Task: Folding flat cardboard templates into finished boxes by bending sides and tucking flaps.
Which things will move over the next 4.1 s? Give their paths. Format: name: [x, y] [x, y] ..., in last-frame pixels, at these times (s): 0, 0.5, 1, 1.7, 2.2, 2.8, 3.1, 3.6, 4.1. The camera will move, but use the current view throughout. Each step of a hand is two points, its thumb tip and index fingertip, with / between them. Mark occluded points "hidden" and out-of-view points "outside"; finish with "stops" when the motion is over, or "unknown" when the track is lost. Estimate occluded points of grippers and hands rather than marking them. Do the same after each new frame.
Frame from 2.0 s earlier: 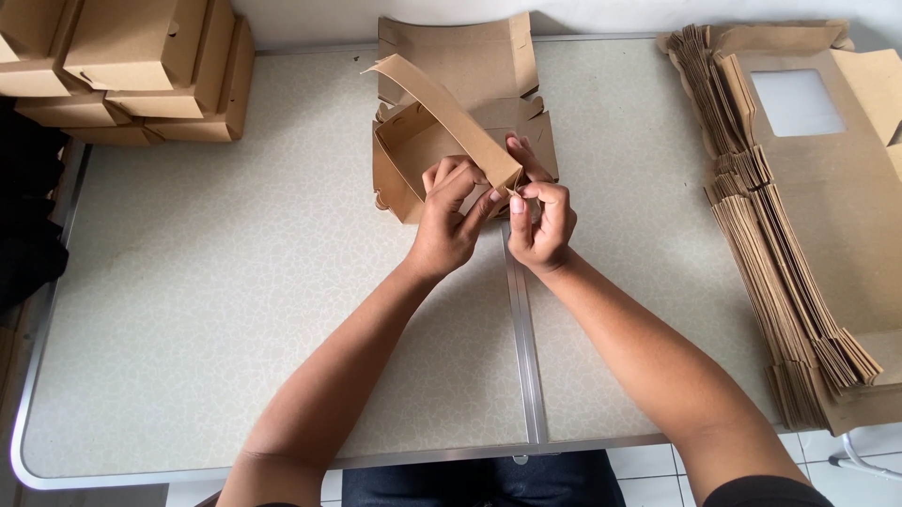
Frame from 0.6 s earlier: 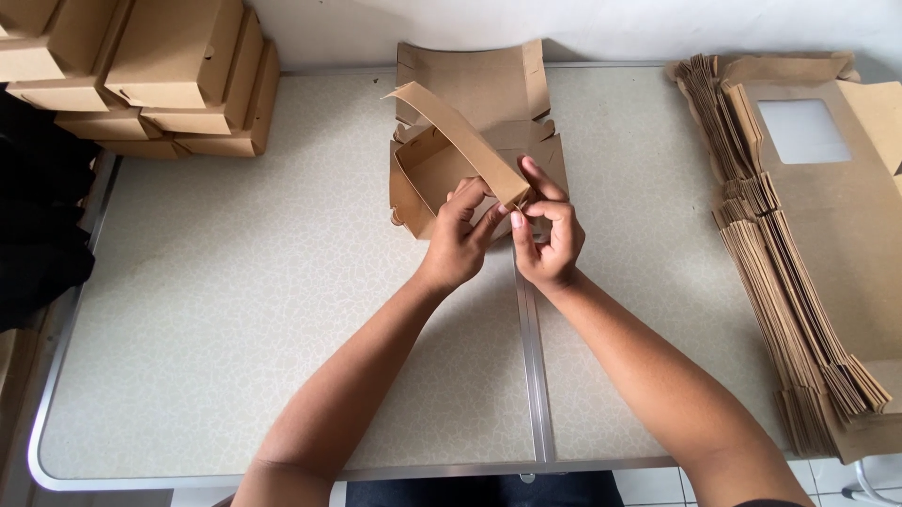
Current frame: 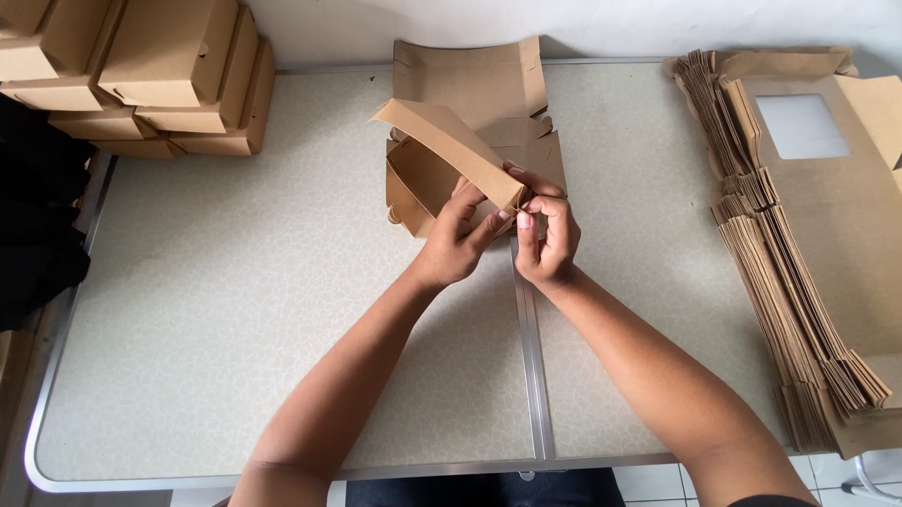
brown cardboard box with hinged lid: [450, 173] [441, 170] [414, 198] [421, 191] [425, 191] stops
left hand: [511, 209]/[514, 203] [510, 207]/[507, 207] [508, 199]/[501, 205] [510, 198]/[509, 202] [505, 196]/[510, 192] [499, 192]/[503, 192] [503, 192]/[504, 193] [496, 188]/[507, 191] [492, 188]/[491, 187]
right hand: [523, 214]/[522, 215] [520, 213]/[524, 213] [519, 201]/[519, 205] [525, 200]/[530, 205] [518, 200]/[522, 203] [518, 195]/[521, 202] [507, 196]/[517, 203] [511, 203]/[517, 208] [500, 194]/[512, 196]

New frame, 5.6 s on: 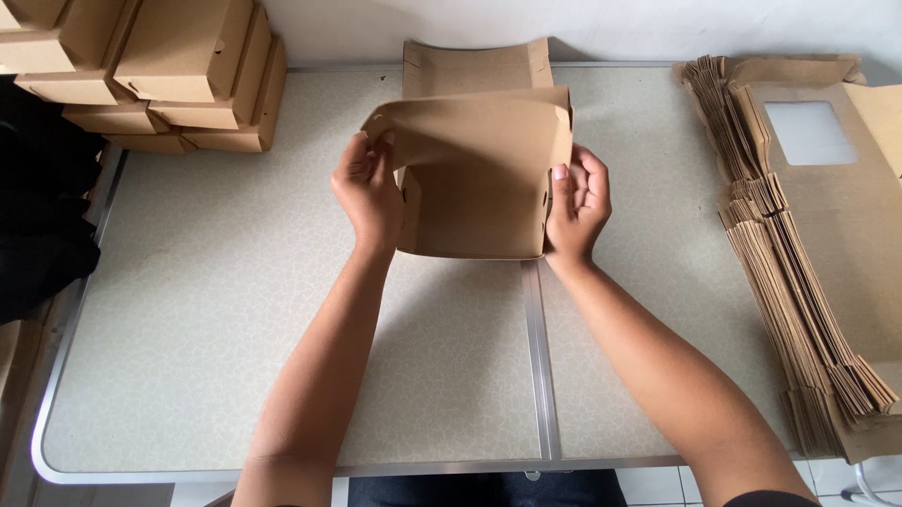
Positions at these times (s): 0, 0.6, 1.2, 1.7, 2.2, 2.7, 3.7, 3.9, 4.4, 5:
brown cardboard box with hinged lid: [472, 179] [493, 202] [505, 208] [511, 211] [511, 211] [519, 210] [524, 210] [525, 210] [528, 214] [556, 219]
left hand: [385, 143]/[389, 151] [476, 172]/[489, 174] [492, 189]/[492, 188] [497, 193]/[494, 192] [502, 196]/[497, 194] [499, 204]/[495, 200] [506, 210]/[501, 208] [502, 221]/[510, 210] [508, 210]/[510, 202] [521, 212]/[519, 206]
right hand: [563, 166]/[571, 151] [531, 202]/[529, 182] [528, 183]/[531, 183] [503, 196]/[513, 196] [515, 202]/[524, 194] [513, 205]/[517, 200] [517, 209]/[521, 207] [519, 211]/[519, 211] [532, 209]/[539, 204] [536, 208]/[577, 215]

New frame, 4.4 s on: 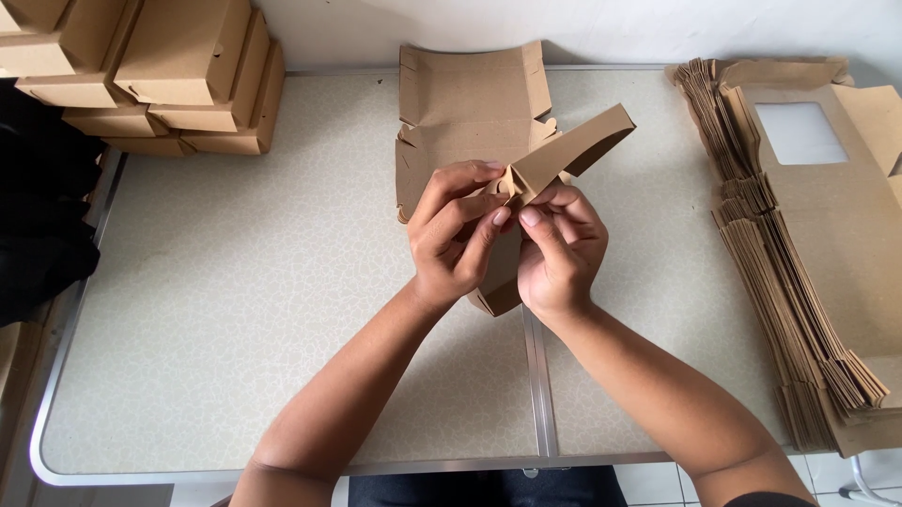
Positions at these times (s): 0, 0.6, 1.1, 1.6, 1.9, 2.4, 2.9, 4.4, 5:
brown cardboard box with hinged lid: [524, 211] [552, 216] [562, 220] [519, 214] [466, 190] [488, 214] [472, 205] [454, 193] [447, 152]
left hand: [505, 208]/[507, 199] [518, 209]/[515, 203] [521, 209]/[515, 203] [443, 164]/[441, 169] [365, 144]/[366, 145] [396, 179]/[398, 158] [376, 176]/[372, 156] [354, 177]/[355, 159] [355, 173]/[359, 159]
right hand: [529, 207]/[536, 202] [532, 206]/[573, 213] [528, 192]/[552, 200] [511, 191]/[501, 164] [567, 146]/[613, 108] [565, 183]/[566, 185] [549, 174]/[556, 160] [548, 183]/[538, 147] [531, 200]/[545, 142]

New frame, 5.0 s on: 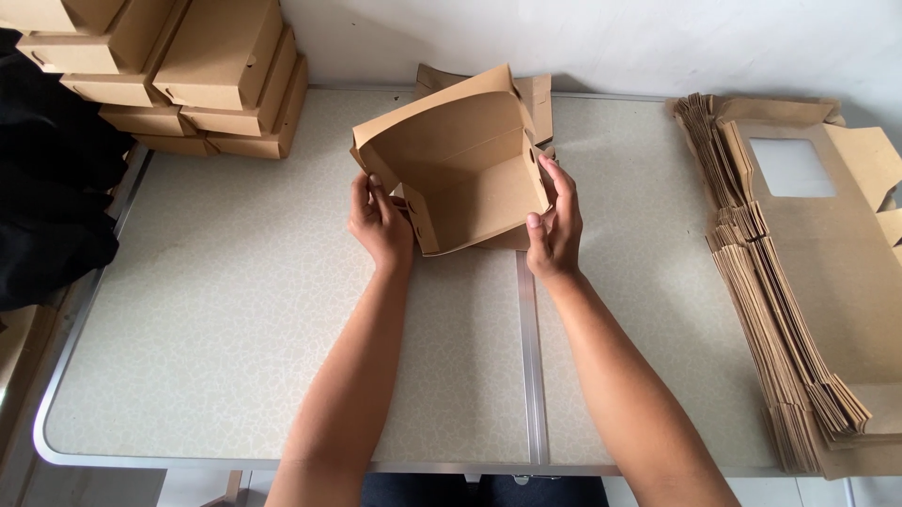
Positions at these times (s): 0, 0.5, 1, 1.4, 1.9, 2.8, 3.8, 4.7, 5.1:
brown cardboard box with hinged lid: [458, 166] [468, 169] [477, 182] [483, 188] [502, 185] [494, 178] [475, 168] [486, 161] [483, 161]
left hand: [369, 182]/[374, 169] [385, 181]/[387, 165] [385, 185]/[392, 173] [394, 187]/[401, 170] [407, 186]/[423, 152] [409, 193]/[407, 152] [404, 183]/[389, 152] [445, 198]/[386, 151] [439, 184]/[388, 150]
right hand: [535, 214]/[551, 162] [538, 208]/[551, 163] [550, 203]/[578, 160] [547, 202]/[593, 157] [568, 200]/[600, 155] [538, 203]/[579, 156] [505, 222]/[545, 161] [529, 202]/[574, 155] [532, 200]/[561, 152]

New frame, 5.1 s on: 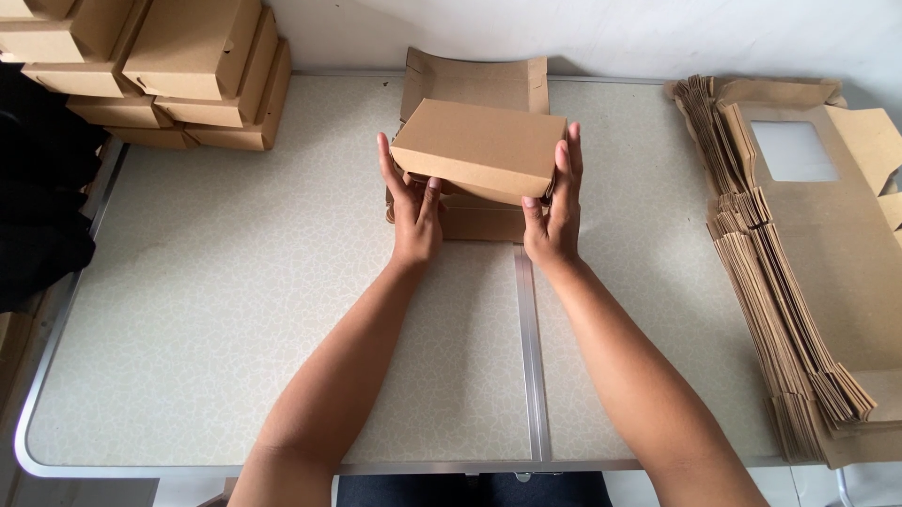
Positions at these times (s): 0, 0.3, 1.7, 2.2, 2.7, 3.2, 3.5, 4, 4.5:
brown cardboard box with hinged lid: [479, 151] [484, 152] [501, 142] [497, 157] [495, 158] [495, 151] [492, 154] [482, 183] [439, 197]
left hand: [433, 175]/[379, 140] [437, 175]/[387, 138] [436, 176]/[412, 148] [444, 177]/[401, 136] [445, 178]/[402, 138] [419, 168]/[415, 148] [421, 173]/[408, 163] [394, 175]/[404, 167] [369, 176]/[392, 158]
right hand: [531, 190]/[561, 140] [539, 188]/[568, 140] [553, 186]/[563, 175] [562, 182]/[566, 178] [561, 181]/[569, 177] [554, 190]/[563, 157] [542, 190]/[553, 179] [563, 205]/[553, 167] [484, 246]/[495, 221]

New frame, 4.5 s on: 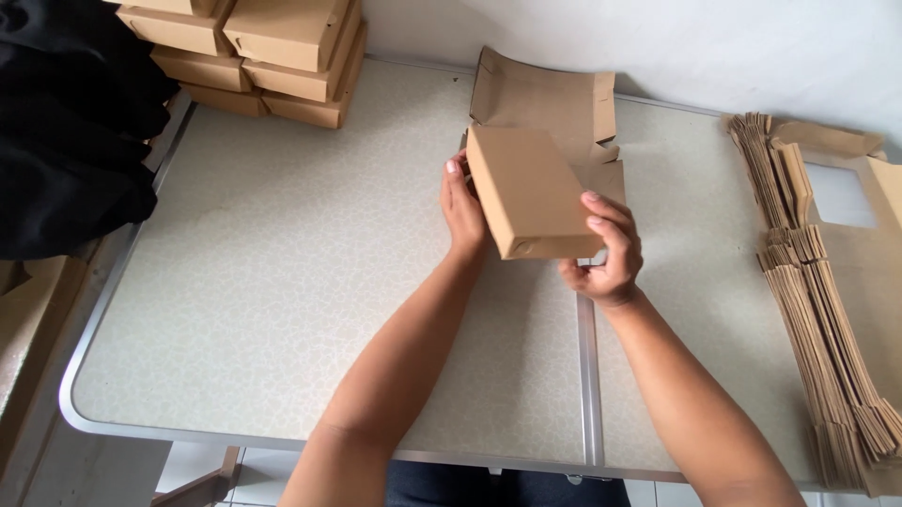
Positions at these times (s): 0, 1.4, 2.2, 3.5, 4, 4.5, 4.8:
brown cardboard box with hinged lid: [531, 194] hidden hidden hidden hidden hidden outside
left hand: [447, 166]/[470, 151] [465, 168]/[474, 181] [499, 181]/[456, 153] [470, 169]/[447, 140] [466, 178]/[454, 157] [499, 177]/[483, 161] [496, 180]/[484, 163]
right hand: [568, 247]/[588, 223] [310, 36]/outside [578, 213]/[622, 184] [246, 9]/outside unknown

